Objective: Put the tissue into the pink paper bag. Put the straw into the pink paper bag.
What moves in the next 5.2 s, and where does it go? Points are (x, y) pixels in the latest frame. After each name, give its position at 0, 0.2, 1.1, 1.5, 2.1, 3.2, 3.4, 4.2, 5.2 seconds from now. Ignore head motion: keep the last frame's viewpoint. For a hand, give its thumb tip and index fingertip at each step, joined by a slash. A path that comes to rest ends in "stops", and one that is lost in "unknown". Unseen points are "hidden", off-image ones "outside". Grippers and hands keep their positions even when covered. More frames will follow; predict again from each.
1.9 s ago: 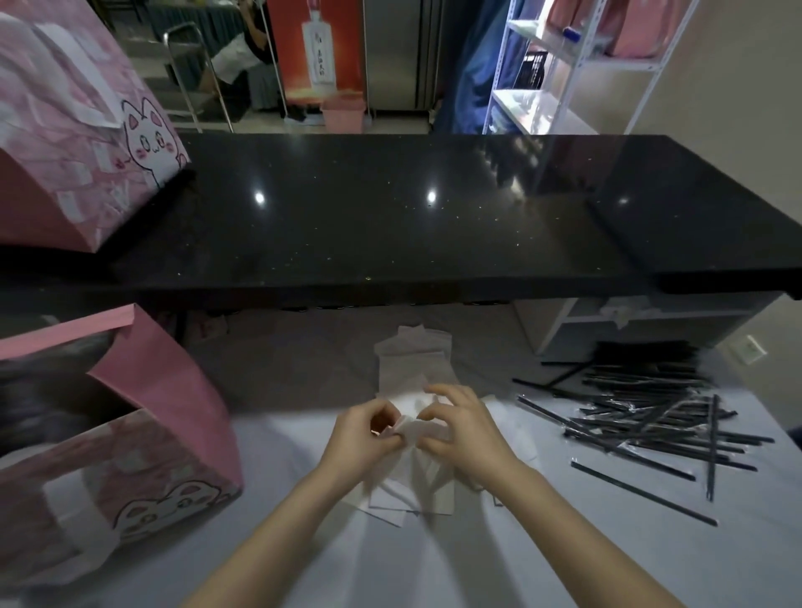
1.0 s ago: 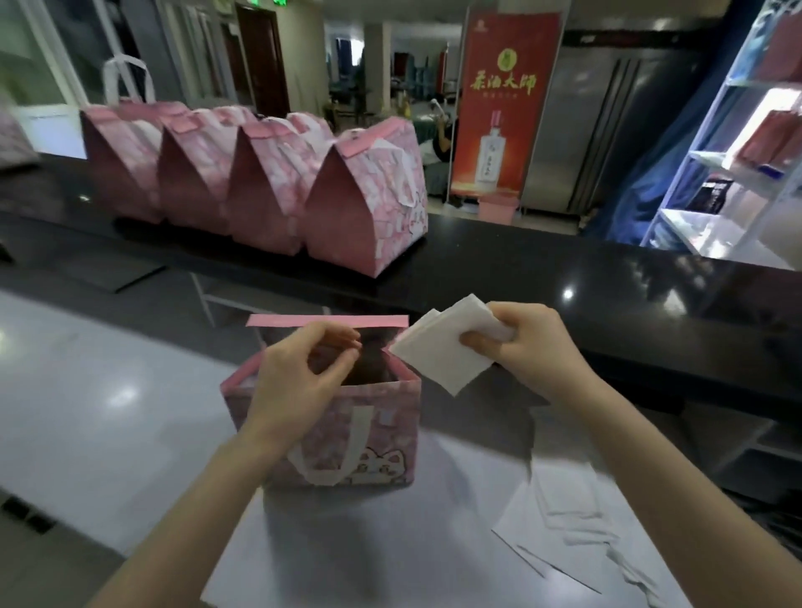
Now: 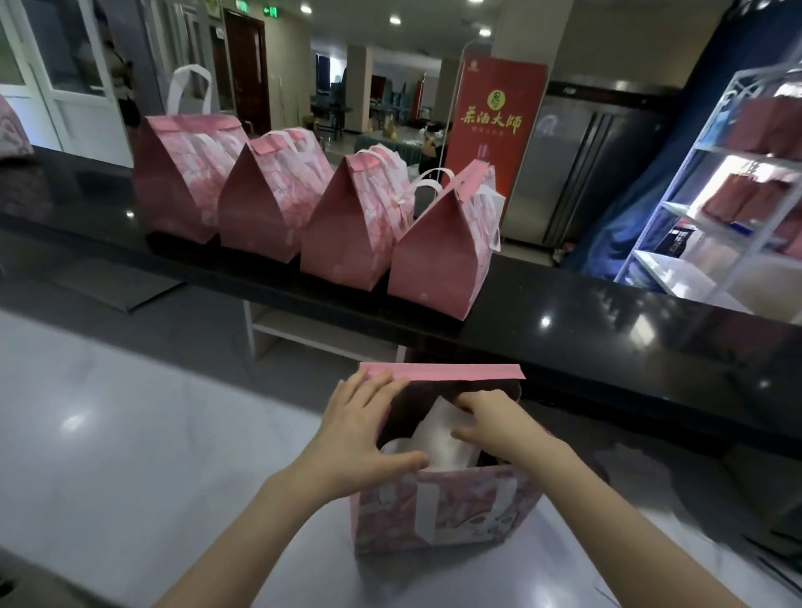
black wrapped straws: hidden hidden hidden outside outside (779, 569) (744, 545) (578, 440) (439, 427)
left hand: (425, 456)/(406, 370) (429, 447)/(417, 368) (777, 526)/(777, 503) outside outside (718, 545)/(760, 545) (696, 528)/(733, 521) (530, 446)/(555, 434) (402, 438)/(390, 370)
right hand: (455, 427)/(451, 407) (470, 415)/(464, 387) outside outside outside outside/(792, 546) (763, 563)/(738, 518) (606, 447)/(599, 433) (475, 421)/(465, 417)

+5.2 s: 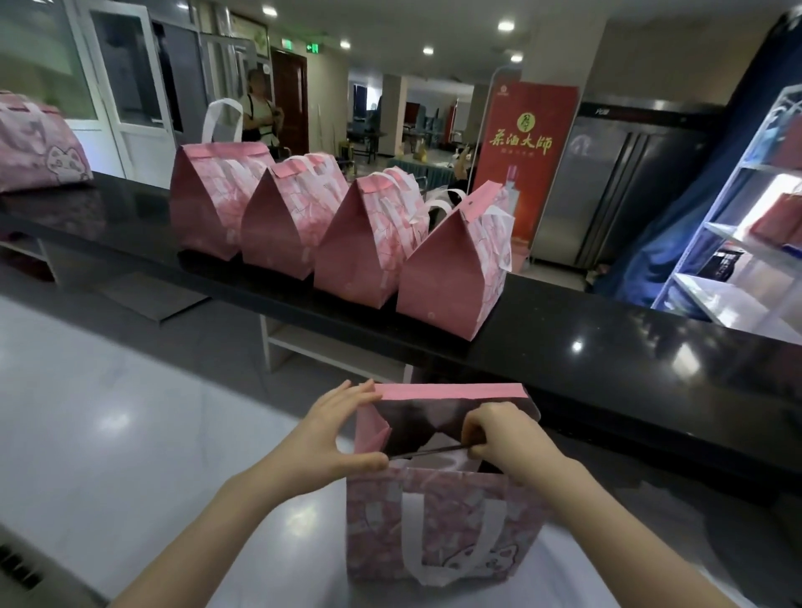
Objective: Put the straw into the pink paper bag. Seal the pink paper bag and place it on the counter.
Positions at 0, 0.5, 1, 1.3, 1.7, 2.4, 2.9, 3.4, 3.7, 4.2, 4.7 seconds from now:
black wrapped straws: (435, 450) (473, 466) hidden hidden hidden hidden hidden hidden hidden hidden hidden
left hand: (390, 458)/(385, 388) (413, 461)/(403, 383) (410, 431)/(409, 373) (405, 421)/(401, 396) (398, 431)/(404, 405) (382, 435)/(395, 427) (388, 424)/(400, 412) (429, 421)/(425, 417) (427, 419)/(427, 415) (428, 422)/(426, 414) (374, 436)/(364, 438)
right hand: (473, 446)/(463, 441) (464, 439)/(460, 421) (493, 470)/(471, 416) (490, 435)/(489, 411) (492, 435)/(499, 410) (498, 440)/(498, 432) (511, 434)/(500, 422) (468, 426)/(464, 413) (469, 419)/(463, 416) (446, 420)/(443, 412) (504, 420)/(495, 414)

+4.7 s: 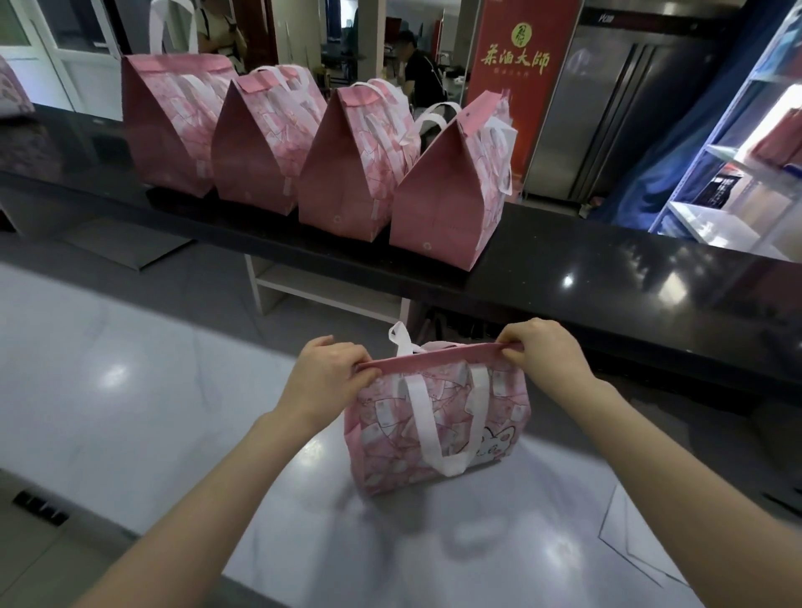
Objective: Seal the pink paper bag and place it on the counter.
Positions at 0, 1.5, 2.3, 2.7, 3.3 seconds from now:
pink cat-print bag with white handles: (437, 416) (256, 401) outside outside (52, 104)
left hand: (375, 368)/(364, 370) (232, 487)/(183, 413) outside outside (31, 137)/(0, 73)
right hand: (505, 346)/(496, 342) (304, 476)/(303, 394) outside (21, 162)/(4, 89) (80, 151)/(77, 98)

